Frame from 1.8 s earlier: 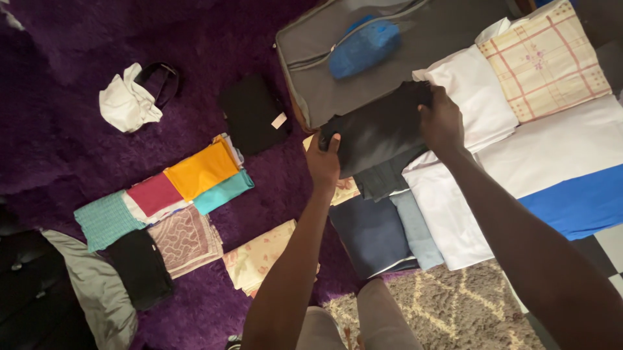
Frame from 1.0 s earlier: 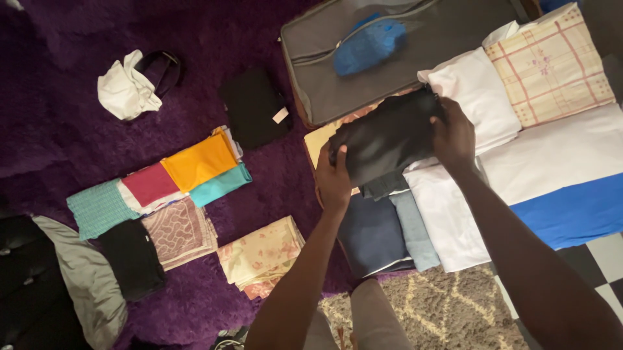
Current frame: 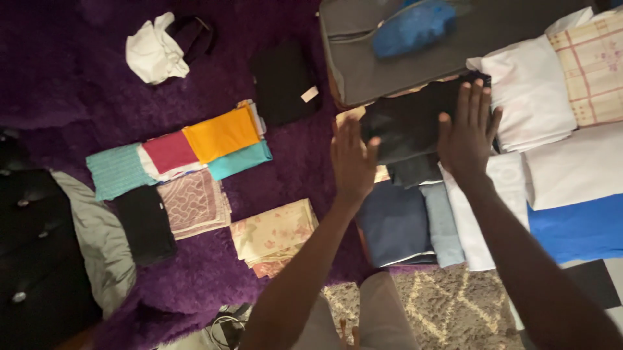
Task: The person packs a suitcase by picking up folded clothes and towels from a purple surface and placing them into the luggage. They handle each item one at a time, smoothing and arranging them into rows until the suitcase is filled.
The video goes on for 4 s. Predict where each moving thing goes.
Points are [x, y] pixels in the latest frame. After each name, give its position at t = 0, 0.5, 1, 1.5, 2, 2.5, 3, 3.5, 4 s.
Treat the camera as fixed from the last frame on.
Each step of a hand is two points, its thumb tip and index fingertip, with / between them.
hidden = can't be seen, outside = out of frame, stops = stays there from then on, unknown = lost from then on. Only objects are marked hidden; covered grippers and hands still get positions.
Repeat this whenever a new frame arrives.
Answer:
folded black shirt: [419, 121] [436, 120] stops
folded yellow cloth: [222, 134] [222, 134] [222, 134] [228, 130] [238, 149] [274, 183] [350, 260] [384, 247] [394, 230]
left hand: [377, 140]/[353, 116] [254, 212]/[252, 205] [218, 158]/[223, 159] [219, 144]/[217, 149] [221, 161]/[227, 162] [238, 184]/[245, 175] [320, 231]/[323, 233] [387, 209]/[381, 196] [403, 190]/[401, 183]
right hand: [443, 115]/[469, 85] [339, 190]/[321, 188] [279, 158]/[276, 158] [257, 140]/[257, 145] [255, 142]/[256, 136] [299, 191]/[299, 180] [391, 284]/[385, 269] [412, 290]/[410, 275] [416, 261]/[417, 255]

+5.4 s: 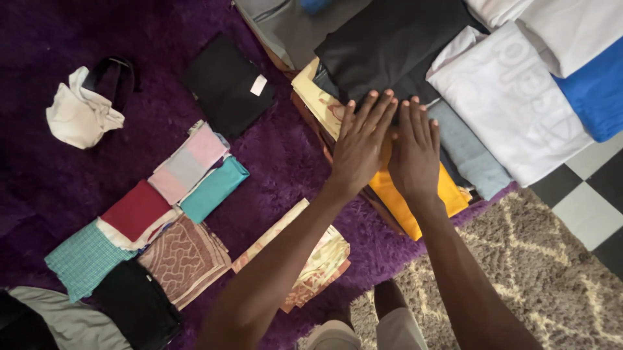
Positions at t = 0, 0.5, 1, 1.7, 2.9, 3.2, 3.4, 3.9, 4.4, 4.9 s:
folded yellow cloth: [414, 185] [420, 174] [387, 169] stops
folded turquoise cloth: [214, 190] [214, 190] [214, 190] [214, 190] [260, 214] [288, 222] [314, 218] [432, 179] [440, 158] [441, 164]
left hand: [390, 132]/[394, 96] [385, 149]/[377, 115] [264, 234]/[275, 214] [207, 209]/[213, 207] [225, 231]/[230, 224] [236, 212]/[248, 211] [265, 199]/[269, 196] [408, 136]/[396, 123] [432, 106]/[419, 98] [436, 136]/[436, 107]
right hand: [396, 135]/[406, 103] [389, 156]/[411, 126] [331, 211]/[322, 203] [253, 176]/[252, 177] [276, 200]/[275, 195] [318, 223]/[317, 215] [353, 230]/[346, 218] [490, 221]/[472, 208] [488, 193]/[473, 202] [477, 193]/[493, 196]

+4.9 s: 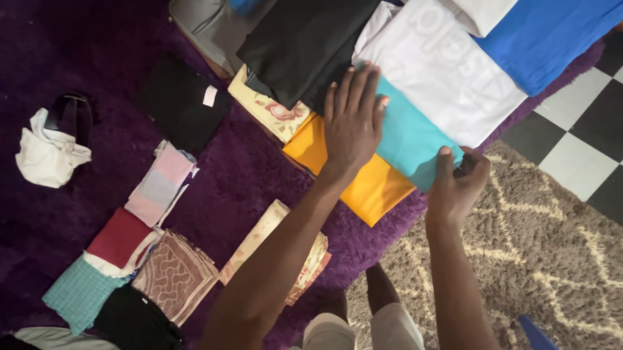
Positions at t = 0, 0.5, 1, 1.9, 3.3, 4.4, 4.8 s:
folded turquoise cloth: [411, 131] [406, 119] [387, 115] stops
folded pink and pale blue cloth: [161, 184] [161, 184] [161, 184] [157, 179] [208, 198] [350, 157] [352, 159]
left hand: [386, 100]/[378, 70] [381, 96]/[365, 61] [293, 131]/[280, 106] [145, 203]/[128, 200] [157, 207]/[165, 206] [317, 114]/[306, 108] [312, 117]/[299, 112]
right hand: [445, 151]/[463, 151] [397, 150]/[433, 122] [342, 179]/[360, 142] [172, 167]/[176, 166] [233, 172]/[236, 170] [394, 190]/[388, 184] [396, 186]/[397, 192]

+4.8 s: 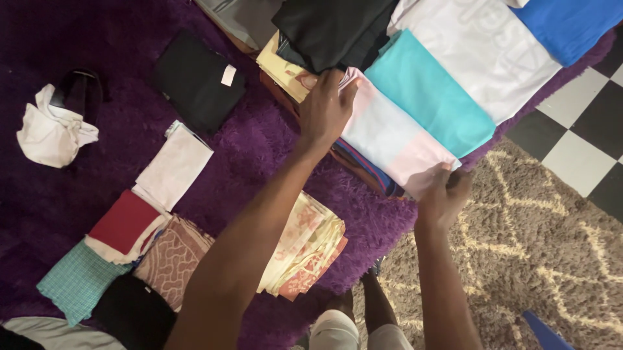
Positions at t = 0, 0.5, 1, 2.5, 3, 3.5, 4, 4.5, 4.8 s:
folded pink and pale blue cloth: [397, 133] [384, 125] [331, 114] stops
folded plain white cloth: [174, 166] [174, 166] [174, 166] [200, 174] [255, 195] [325, 193] [443, 158] [427, 147] [402, 128]
left hand: [360, 82]/[344, 77] [389, 121]/[361, 82] [327, 151]/[312, 127] [172, 201]/[179, 199] [206, 211]/[221, 209] [247, 195]/[254, 184] [394, 116]/[373, 126] [371, 169]/[369, 173] [349, 155]/[339, 159]
right hand: [447, 164]/[446, 171] [385, 161]/[424, 140] [361, 168]/[392, 140] [205, 154]/[208, 155] [256, 172]/[256, 170] [349, 176]/[344, 170] [532, 123]/[516, 130] [457, 81]/[451, 85] [415, 56]/[434, 59]

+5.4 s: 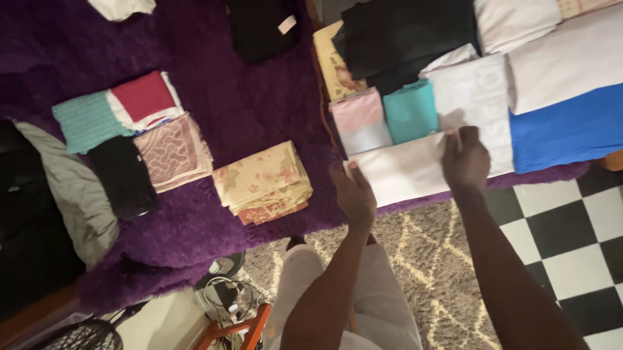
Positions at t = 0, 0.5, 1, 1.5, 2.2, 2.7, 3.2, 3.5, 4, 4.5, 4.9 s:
folded plain white cloth: [401, 170] [394, 147] stops
folded black shorts: [122, 177] [122, 177] [122, 177] [122, 177] [112, 162] [137, 183] [177, 196] [203, 196] [255, 180] [304, 189] [374, 147]
left hand: [354, 164]/[344, 165] [279, 193]/[280, 190] [164, 198]/[174, 194] [145, 146]/[147, 143] [118, 177]/[112, 191] [129, 196]/[151, 199] [137, 215]/[166, 209] [151, 208]/[171, 198] [212, 195]/[233, 184] [205, 201]/[238, 189] [291, 132]/[307, 136]
right hand: [449, 130]/[458, 134] [347, 182]/[353, 170] [208, 163]/[213, 158] [179, 124]/[177, 121] [133, 178]/[144, 176] [133, 182]/[141, 180] [165, 193]/[169, 193] [188, 180]/[196, 190] [202, 193]/[218, 187] [295, 220]/[302, 197] [425, 137]/[413, 134]

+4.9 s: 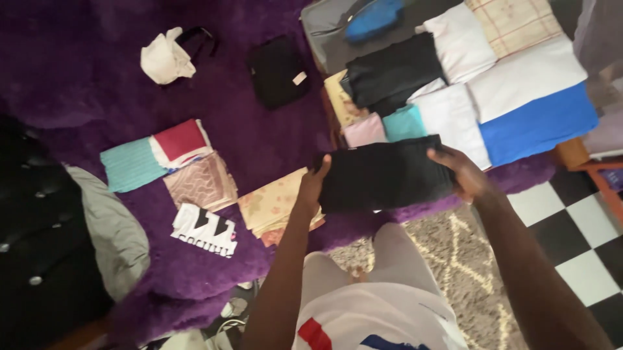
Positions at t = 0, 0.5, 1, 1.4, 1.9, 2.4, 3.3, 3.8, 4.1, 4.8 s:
folded black shorts: [385, 175] [396, 133] [389, 135] [393, 138] [399, 125] stops
folded white jersey with black print: [204, 230] [204, 230] [204, 230] [204, 230] [204, 230] [204, 230] [209, 214] [235, 224] [265, 215] [433, 213]
left hand: [324, 158]/[333, 163] [354, 117]/[338, 119] [346, 125]/[331, 127] [377, 123]/[357, 108] [339, 145]/[322, 135] [237, 245]/[234, 246] [227, 219]/[231, 218] [214, 228]/[229, 219] [223, 218]/[247, 206] [383, 180]/[384, 185]
right hand: [430, 152]/[420, 154] [438, 96]/[439, 99] [423, 88]/[441, 70] [398, 110]/[408, 85] [367, 126]/[375, 105] [246, 208]/[247, 205] [223, 208]/[222, 208] [245, 226]/[248, 218] [290, 220]/[291, 206] [476, 199]/[465, 194]

